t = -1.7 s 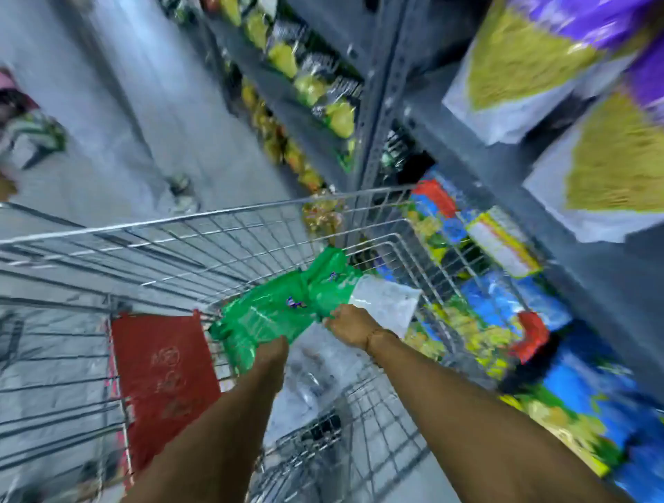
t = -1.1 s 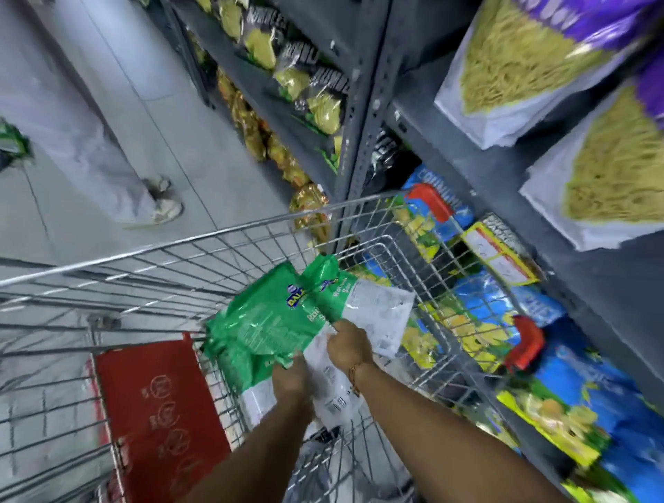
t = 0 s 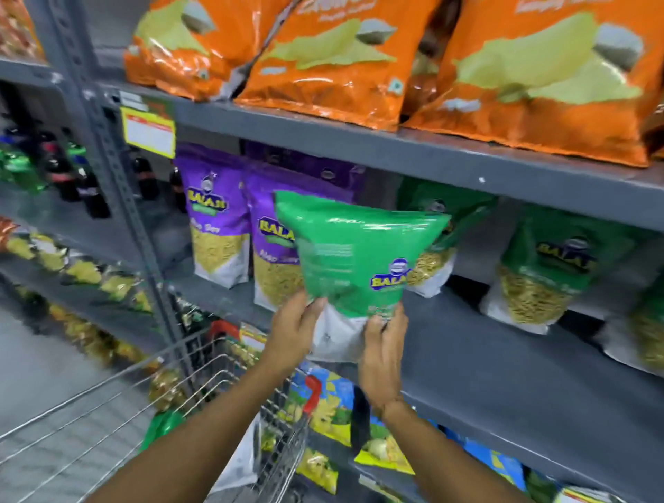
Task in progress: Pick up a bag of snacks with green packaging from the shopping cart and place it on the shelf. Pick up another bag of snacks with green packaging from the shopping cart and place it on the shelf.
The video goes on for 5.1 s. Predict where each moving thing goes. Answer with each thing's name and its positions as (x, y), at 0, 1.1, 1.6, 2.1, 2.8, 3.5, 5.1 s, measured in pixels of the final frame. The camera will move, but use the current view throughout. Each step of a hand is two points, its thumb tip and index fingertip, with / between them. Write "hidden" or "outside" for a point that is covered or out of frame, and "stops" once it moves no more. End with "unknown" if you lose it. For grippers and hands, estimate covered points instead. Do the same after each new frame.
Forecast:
green Balaji Ratlami Sev bag: (351, 275) (421, 280) (419, 272) (414, 280) stops
green Balaji Ratlami Sev bag: (202, 448) (202, 448) (202, 448) (202, 448) (191, 456) (233, 343) (573, 335)
left hand: (329, 297)/(331, 301) (426, 283)/(413, 265) (397, 288)/(373, 273) (293, 338)/(304, 345) (187, 478)/(191, 483) (217, 380)/(209, 367) (537, 337)/(517, 335)
right hand: (380, 311)/(388, 292) (431, 310)/(438, 307) (432, 308)/(434, 307) (343, 339)/(344, 343) (197, 433)/(209, 424) (277, 353)/(274, 343) (624, 358)/(591, 343)

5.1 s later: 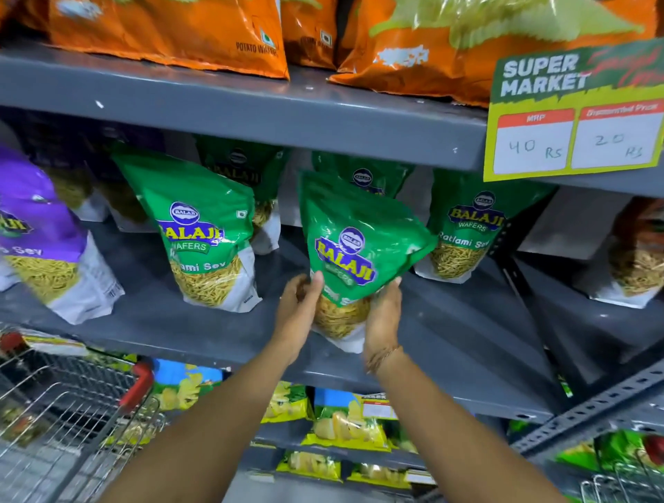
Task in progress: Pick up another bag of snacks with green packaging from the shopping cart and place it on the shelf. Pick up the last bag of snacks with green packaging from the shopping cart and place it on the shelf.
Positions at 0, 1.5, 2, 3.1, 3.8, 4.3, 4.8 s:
green Balaji Ratlami Sev bag: hidden outside outside (490, 288) (498, 314) (489, 284) (497, 287)
left hand: (319, 272)/(317, 275) outside outside (468, 300)/(455, 319) (483, 341)/(439, 286) (475, 325)/(444, 277) (416, 331)/(409, 339)
right hand: (392, 275)/(374, 268) outside outside (530, 308)/(517, 309) (541, 315)/(521, 314) (524, 295)/(524, 286) (488, 339)/(484, 338)

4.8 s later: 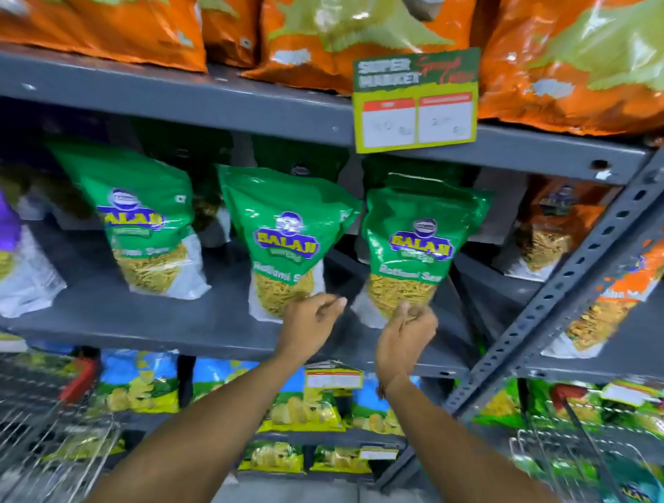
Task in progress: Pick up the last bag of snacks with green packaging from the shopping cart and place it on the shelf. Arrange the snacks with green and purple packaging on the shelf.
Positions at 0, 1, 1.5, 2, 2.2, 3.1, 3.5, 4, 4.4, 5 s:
green Balaji Ratlami Sev bag: (140, 220) (151, 225) (153, 230) (143, 225) (148, 227) (142, 227) stops
left hand: (344, 300)/(340, 309) (79, 198)/(110, 209) (121, 220)/(129, 217) (123, 229)/(128, 221) (133, 231)/(129, 222) (244, 217)/(250, 230) (276, 260)/(266, 243) (363, 288)/(370, 291) (378, 237)/(380, 258) (377, 261)/(380, 283)
right hand: (404, 303)/(403, 304) (205, 198)/(185, 206) (195, 203)/(195, 204) (199, 191)/(195, 195) (184, 219)/(184, 219) (343, 224)/(330, 233) (321, 257)/(305, 252) (465, 283)/(443, 288) (468, 237)/(458, 235) (440, 299)/(420, 308)

